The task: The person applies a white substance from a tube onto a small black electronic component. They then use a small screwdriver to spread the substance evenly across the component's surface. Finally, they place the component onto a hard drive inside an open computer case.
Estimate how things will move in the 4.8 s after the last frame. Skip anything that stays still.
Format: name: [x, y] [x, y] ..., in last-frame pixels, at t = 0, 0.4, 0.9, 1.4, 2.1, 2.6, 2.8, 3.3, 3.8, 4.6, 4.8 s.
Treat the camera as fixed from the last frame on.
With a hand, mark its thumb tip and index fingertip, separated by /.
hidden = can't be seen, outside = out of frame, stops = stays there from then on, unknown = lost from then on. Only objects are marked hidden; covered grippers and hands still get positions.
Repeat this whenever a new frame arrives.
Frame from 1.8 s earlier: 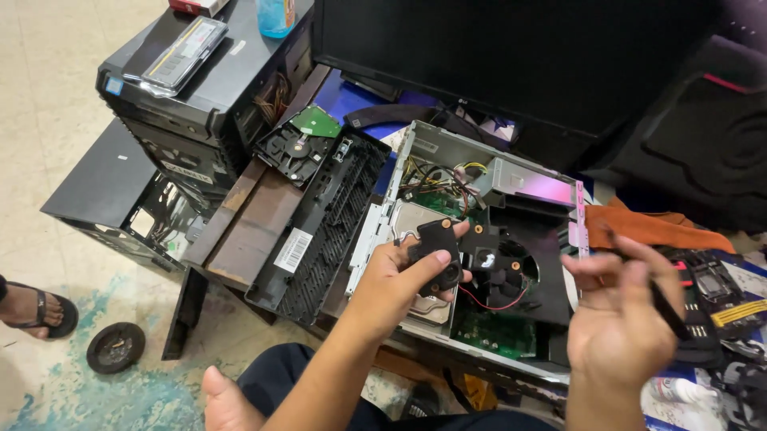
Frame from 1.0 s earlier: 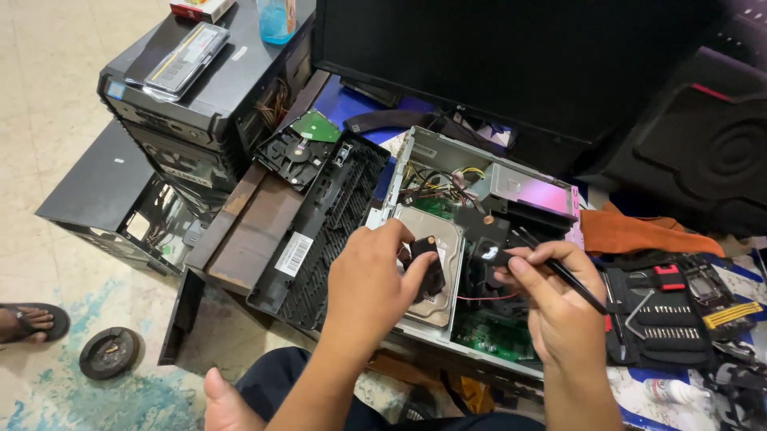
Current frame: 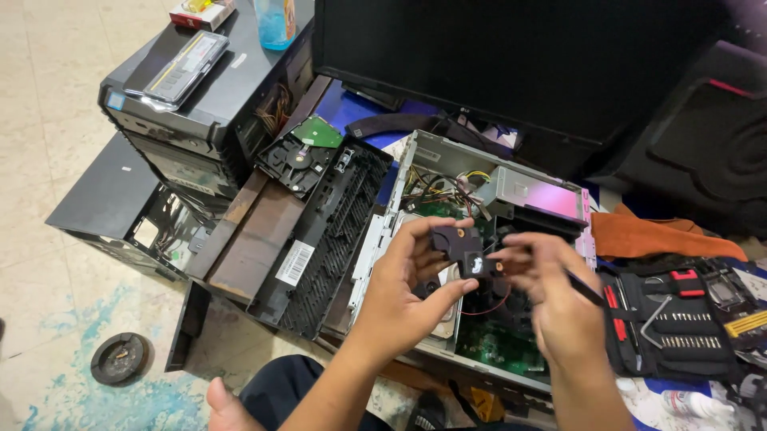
black tweezers: [575, 283] [580, 297] [558, 297] [555, 288] [552, 289] [550, 291] [551, 291] [551, 291] [543, 298] [546, 293] [546, 292]
right hand: [541, 243]/[510, 242] [550, 288]/[552, 272] [526, 288]/[531, 285] [523, 276]/[530, 276] [514, 276]/[520, 278] [516, 281]/[520, 283] [515, 279]/[520, 280] [513, 280]/[519, 280] [508, 287]/[516, 288] [510, 279]/[517, 281] [508, 278]/[516, 281]

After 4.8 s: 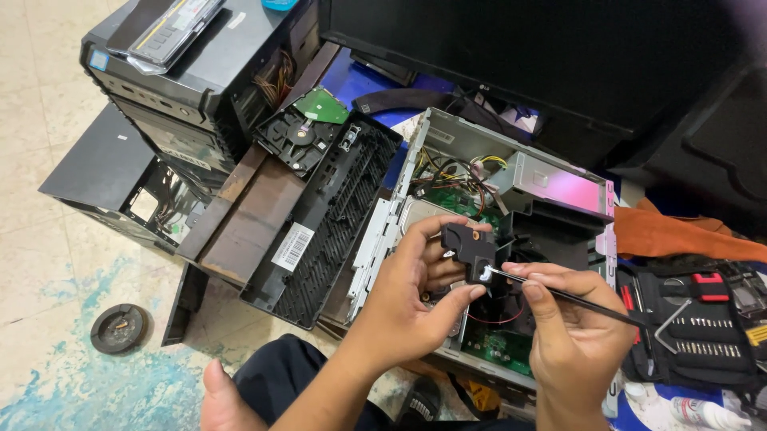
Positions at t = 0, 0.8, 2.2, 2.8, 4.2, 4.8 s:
left hand: [483, 291]/[469, 226] [482, 289]/[467, 225] [483, 293]/[471, 228] [484, 293]/[472, 228] [480, 299]/[471, 239] [475, 295]/[463, 244]

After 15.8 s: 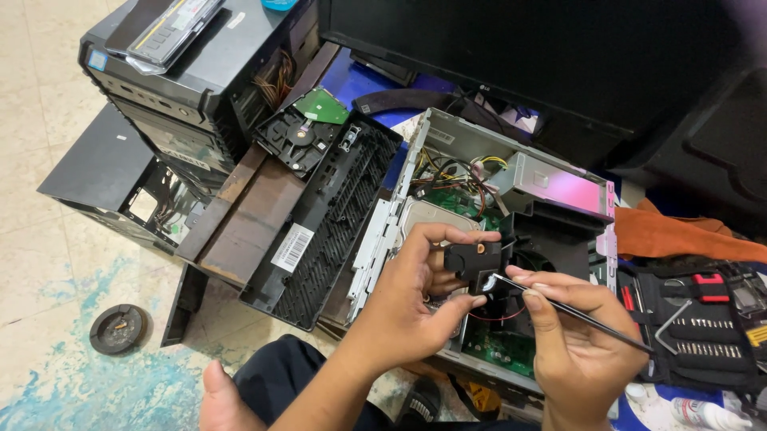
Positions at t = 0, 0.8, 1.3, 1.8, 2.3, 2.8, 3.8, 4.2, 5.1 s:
small black speaker module with white paste: [477, 262] [477, 260] [476, 263] [485, 261] [482, 265] [487, 283] [490, 273] stops
black tweezers: [574, 312] [578, 317] [605, 324] [565, 323] [598, 316] [664, 394] [664, 237] [655, 230] [667, 209]
left hand: [479, 300]/[472, 248] [484, 302]/[471, 245] [494, 304]/[462, 248] [505, 286]/[466, 251] [499, 303]/[467, 255] [500, 307]/[472, 268] [499, 296]/[478, 267] stops
right hand: [530, 291]/[540, 294] [534, 292]/[543, 296] [573, 300]/[580, 306] [561, 321]/[541, 309] [568, 291]/[574, 296] [624, 364]/[629, 366] [644, 240]/[654, 245] [635, 236]/[651, 250] [647, 212]/[648, 213]

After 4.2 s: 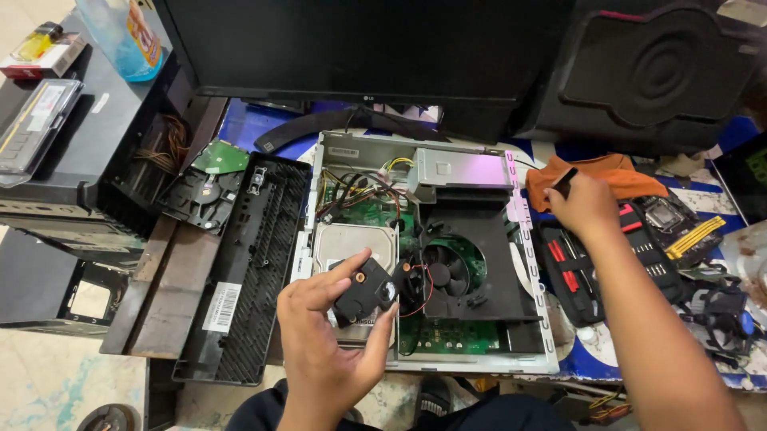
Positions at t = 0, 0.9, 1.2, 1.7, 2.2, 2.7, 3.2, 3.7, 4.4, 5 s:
small black speaker module with white paste: [369, 286] [367, 287] [355, 291] [347, 305] [352, 290] [352, 286] [346, 280] [353, 273] [365, 269] [361, 268]
black tweezers: [563, 181] [565, 160] [649, 157] [482, 321] [469, 321] [468, 328] [463, 320] [472, 303] [466, 304] [462, 304]
left hand: [390, 304]/[349, 290] [388, 304]/[347, 289] [380, 308]/[335, 291] [372, 329]/[321, 301] [374, 317]/[333, 270] [373, 317]/[336, 257] [366, 312]/[320, 253] [365, 306]/[333, 251] [373, 302]/[341, 246] [364, 298]/[343, 235]
right hand: [549, 192]/[567, 200] [549, 168]/[551, 168] [611, 146]/[625, 142] [449, 306]/[460, 303] [439, 303]/[449, 298] [438, 307]/[435, 313] [432, 299]/[438, 300] [451, 295]/[459, 288] [433, 286]/[440, 290] [429, 290]/[437, 293]

